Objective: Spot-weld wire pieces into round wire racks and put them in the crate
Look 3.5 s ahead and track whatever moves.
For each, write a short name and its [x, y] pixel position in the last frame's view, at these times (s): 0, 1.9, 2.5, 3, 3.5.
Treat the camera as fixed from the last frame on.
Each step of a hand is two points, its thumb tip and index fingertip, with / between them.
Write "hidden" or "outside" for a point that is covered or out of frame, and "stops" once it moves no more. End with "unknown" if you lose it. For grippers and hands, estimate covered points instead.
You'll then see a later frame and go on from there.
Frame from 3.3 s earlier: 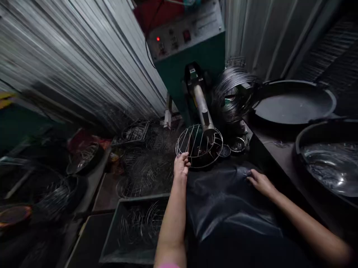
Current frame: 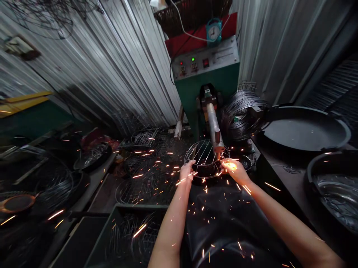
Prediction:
right hand: [221, 163]/[221, 163] [252, 208]/[247, 205] [223, 170]/[223, 170] [220, 167]/[219, 168] [221, 164]/[220, 164]

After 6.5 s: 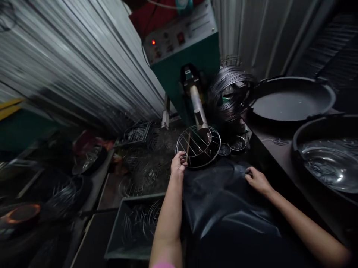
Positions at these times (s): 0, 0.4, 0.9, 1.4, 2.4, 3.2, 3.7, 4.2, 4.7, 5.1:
left hand: [185, 151]/[181, 155] [185, 149]/[181, 152] [184, 148]/[180, 151] [184, 149]/[179, 150] [183, 148]/[179, 150] [175, 147]/[177, 152] [181, 153]/[177, 157] [179, 154]/[175, 157] [183, 150]/[179, 152] [184, 148]/[179, 149]
right hand: [247, 174]/[246, 174] [228, 159]/[228, 158] [212, 144]/[212, 144] [210, 148]/[211, 148] [208, 145]/[210, 146] [246, 176]/[242, 176] [233, 166]/[232, 165] [251, 183]/[250, 185] [213, 151]/[212, 151] [208, 148]/[210, 150]

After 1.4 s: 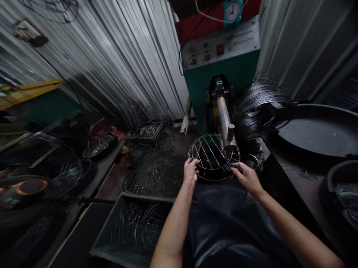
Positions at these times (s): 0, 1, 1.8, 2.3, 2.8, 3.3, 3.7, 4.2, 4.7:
left hand: [199, 160]/[193, 160] [199, 159]/[193, 161] [189, 156]/[190, 162] [194, 164]/[189, 167] [194, 166]/[188, 167] [199, 162]/[193, 162] [200, 160]/[193, 159] [200, 160]/[193, 161] [198, 163]/[192, 164]
right hand: [230, 167]/[230, 167] [229, 163]/[230, 165] [265, 208]/[259, 206] [253, 195]/[251, 192] [269, 217]/[268, 220] [235, 172]/[232, 172] [229, 168]/[229, 169] [229, 165]/[228, 167] [228, 166]/[228, 166]

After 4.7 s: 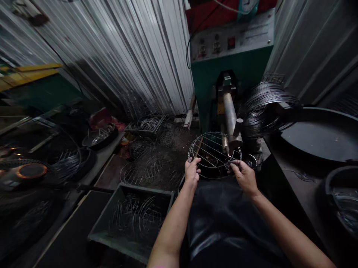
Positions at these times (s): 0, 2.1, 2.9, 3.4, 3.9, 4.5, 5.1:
left hand: [200, 158]/[193, 159] [200, 155]/[194, 157] [206, 151]/[198, 152] [204, 150]/[199, 152] [205, 150]/[199, 153] [204, 151]/[199, 154] [203, 153]/[199, 158]
right hand: [230, 163]/[230, 163] [233, 167]/[229, 166] [234, 162]/[231, 163] [233, 160]/[230, 161] [232, 159]/[230, 160] [248, 171]/[244, 167] [235, 164]/[233, 163]

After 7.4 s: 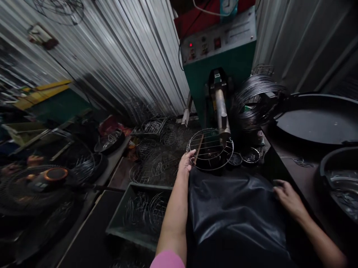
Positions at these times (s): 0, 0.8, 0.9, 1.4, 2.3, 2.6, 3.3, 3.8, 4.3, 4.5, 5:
round wire rack: [210, 149] [212, 148] [212, 146] [214, 145] stops
left hand: [196, 149]/[192, 153] [198, 153]/[194, 154] [199, 153]/[194, 153] [201, 151]/[196, 151] [202, 147]/[197, 149] [203, 146]/[197, 148] stops
right hand: [271, 186]/[271, 183] [226, 156]/[225, 157] [225, 155]/[224, 156] [227, 153]/[226, 154] [231, 152]/[229, 151] [225, 155]/[222, 154] [226, 151]/[224, 151] stops

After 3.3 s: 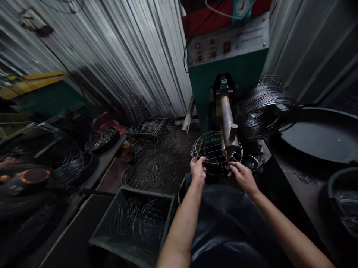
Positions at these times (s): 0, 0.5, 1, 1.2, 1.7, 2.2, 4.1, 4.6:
right hand: [230, 165]/[227, 164] [230, 165]/[227, 164] [232, 165]/[229, 164] [231, 166]/[229, 165] [232, 166]/[229, 165] [233, 164]/[231, 163] [348, 216]/[353, 224] [291, 217]/[284, 213]

